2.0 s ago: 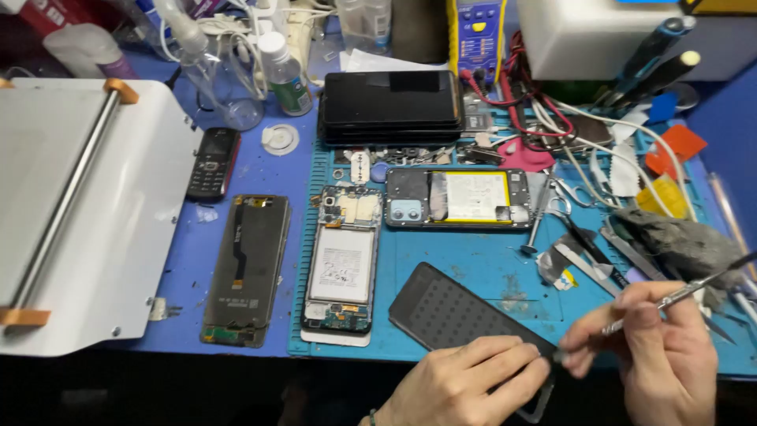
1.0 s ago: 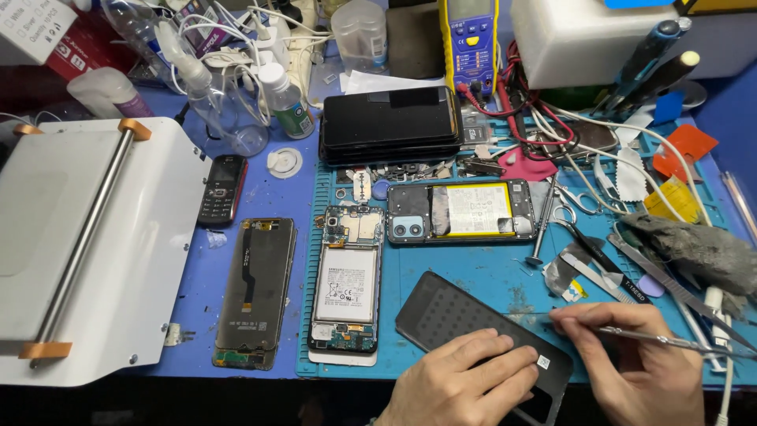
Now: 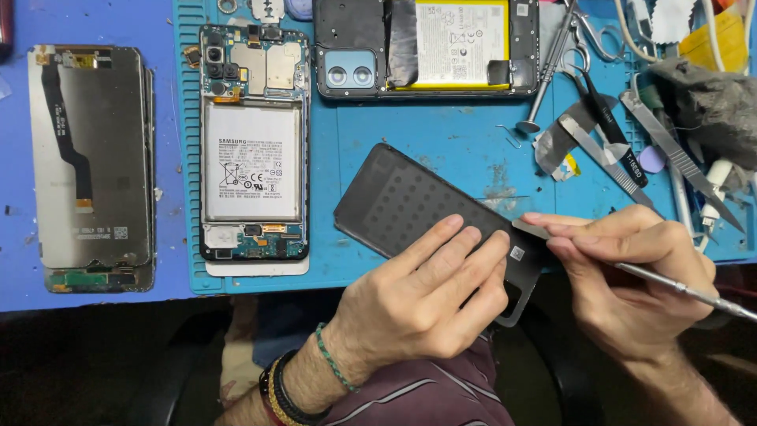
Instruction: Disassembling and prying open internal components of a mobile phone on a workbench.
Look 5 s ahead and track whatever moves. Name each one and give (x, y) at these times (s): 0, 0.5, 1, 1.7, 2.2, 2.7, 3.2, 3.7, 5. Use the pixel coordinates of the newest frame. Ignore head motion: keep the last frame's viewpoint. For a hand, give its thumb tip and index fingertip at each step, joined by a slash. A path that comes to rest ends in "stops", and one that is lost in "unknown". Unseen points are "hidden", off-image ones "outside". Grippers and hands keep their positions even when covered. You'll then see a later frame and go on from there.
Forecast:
metal-handled scalpel: (639, 272) (619, 276) (611, 277) (617, 277) (613, 281) stops
right hand: (553, 243)/(597, 248) (538, 242)/(586, 252) (536, 240)/(587, 250) (540, 244)/(594, 254) (534, 240)/(580, 260) (527, 239)/(578, 262) (528, 243)/(578, 263) (532, 240)/(584, 266) (530, 246)/(577, 269)

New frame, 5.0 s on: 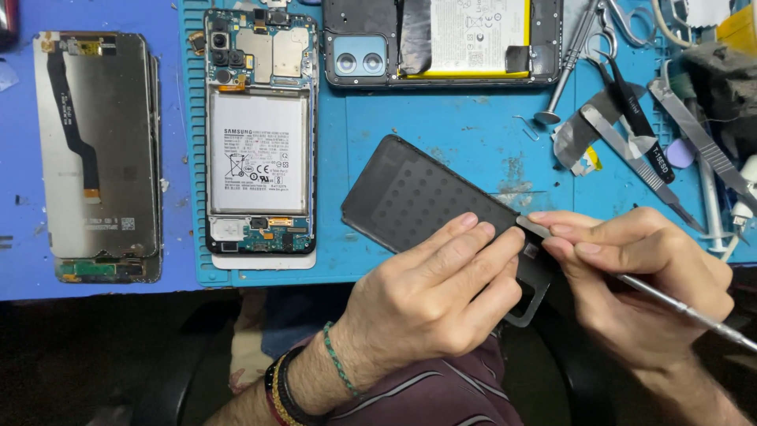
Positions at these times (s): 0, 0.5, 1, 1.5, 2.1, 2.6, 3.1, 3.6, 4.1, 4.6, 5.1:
metal-handled scalpel: (639, 285) (633, 290) (636, 285) (642, 279) (636, 282) (636, 273) (631, 287) (636, 274) (628, 275) (621, 275) (621, 273)
right hand: (552, 241)/(603, 269) (542, 237)/(590, 272) (547, 239)/(592, 269) (559, 240)/(613, 266) (552, 237)/(606, 266) (549, 232)/(599, 253) (544, 232)/(593, 264) (550, 238)/(605, 262) (540, 235)/(585, 258) (532, 231)/(579, 256) (534, 236)/(582, 260)

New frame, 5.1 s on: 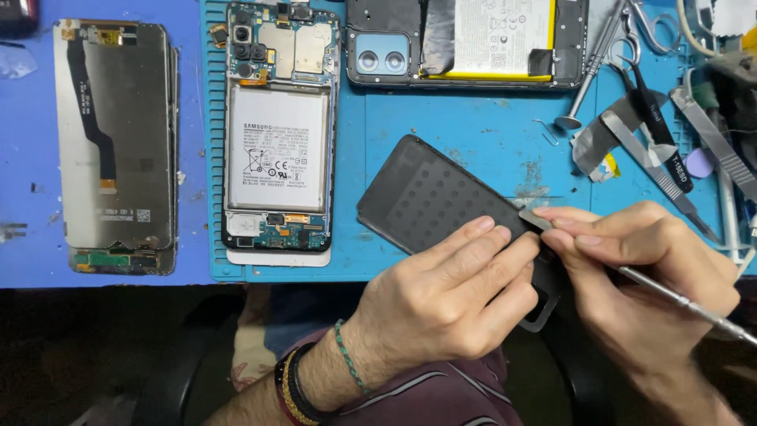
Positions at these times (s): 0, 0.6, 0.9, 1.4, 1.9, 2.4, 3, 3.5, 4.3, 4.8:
black phone back cover: (460, 231) (461, 232) (459, 230) (463, 231) (457, 231) (459, 231) (458, 230) (458, 227) (487, 223) (500, 211)
metal-handled scalpel: (640, 278) (642, 282) (643, 283) (645, 273) (635, 278) (636, 280) (631, 282) (641, 268) (685, 252) (662, 265)
left hand: (520, 272)/(512, 277) (521, 272)/(513, 275) (522, 276)/(512, 277) (523, 275)/(515, 277) (518, 276)/(513, 276) (523, 273)/(510, 279) (520, 269)/(514, 273) (519, 274)/(512, 275) (538, 277)/(541, 273) (523, 281)/(552, 258)
right hand: (550, 239)/(600, 264) (550, 242)/(598, 266) (551, 241)/(600, 268) (548, 234)/(603, 262) (541, 231)/(591, 260) (546, 239)/(595, 266) (542, 234)/(590, 263) (552, 232)/(606, 254) (590, 216)/(627, 242) (574, 227)/(615, 257)

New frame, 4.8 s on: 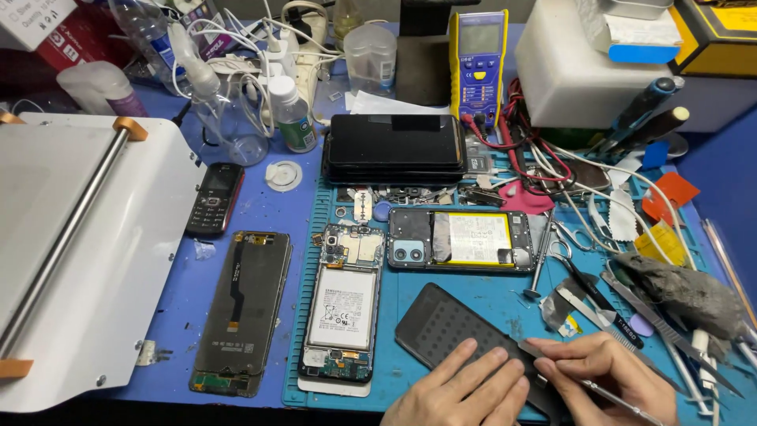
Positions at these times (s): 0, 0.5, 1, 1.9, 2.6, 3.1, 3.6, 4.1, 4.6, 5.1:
black phone back cover: (483, 350) (482, 365) (479, 354) (462, 358) stops
metal-handled scalpel: (603, 393) (602, 388) (615, 367) (583, 377) (580, 378) (572, 379) (572, 377) (574, 381) (579, 376) (570, 384)
left hand: (508, 405)/(521, 383) (511, 395)/(514, 389) (506, 396)/(513, 381) (495, 387)/(493, 378) (495, 382)/(489, 387) (494, 389)/(491, 386) stops
right hand: (540, 367)/(570, 387) (537, 362)/(564, 365) (552, 362)/(567, 355) (529, 363)/(557, 366) (528, 364)/(563, 367) (515, 361)/(548, 370) (518, 364)/(548, 369) (518, 362)/(553, 374) (528, 363)/(567, 367) (511, 360)/(543, 371)

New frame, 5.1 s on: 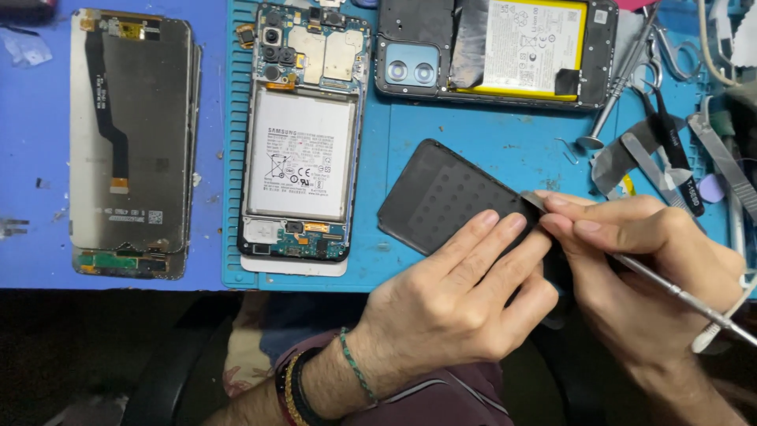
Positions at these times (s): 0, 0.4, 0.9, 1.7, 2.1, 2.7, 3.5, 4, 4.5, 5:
black phone back cover: (483, 232) (482, 231) (481, 231) (483, 233) (484, 233) (485, 234) (484, 236) (492, 241) (490, 250) (486, 250)
metal-handled scalpel: (643, 271) (655, 273) (639, 273) (646, 273) (642, 275) (640, 277) (652, 266) (694, 252) (649, 283) (639, 281)
left hand: (528, 272)/(523, 273) (528, 272)/(524, 272) (529, 271)/(525, 273) (531, 275)/(525, 277) (530, 275)/(527, 273) (532, 277)/(529, 275) (531, 277)/(524, 280) (537, 297)/(536, 275) (507, 277)/(509, 262) (506, 281)/(499, 277)
right hand: (549, 225)/(603, 249) (570, 231)/(628, 252) (549, 225)/(599, 250) (552, 234)/(610, 256) (549, 228)/(593, 247) (547, 236)/(593, 254) (559, 233)/(618, 254) (613, 214)/(676, 227) (555, 237)/(612, 254) (541, 234)/(597, 260)

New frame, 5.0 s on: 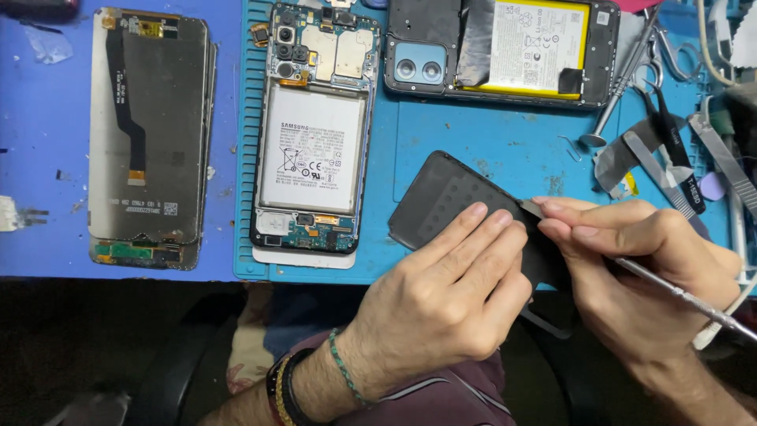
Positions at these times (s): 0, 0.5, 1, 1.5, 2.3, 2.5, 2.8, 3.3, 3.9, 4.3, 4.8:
right hand: (546, 227)/(601, 252) (548, 236)/(600, 258) (561, 234)/(617, 254) (544, 233)/(599, 249) (540, 237)/(587, 253) (545, 240)/(599, 257) (542, 236)/(594, 254) (552, 233)/(603, 252) (545, 231)/(599, 252) (556, 226)/(616, 252) (545, 220)/(594, 243)

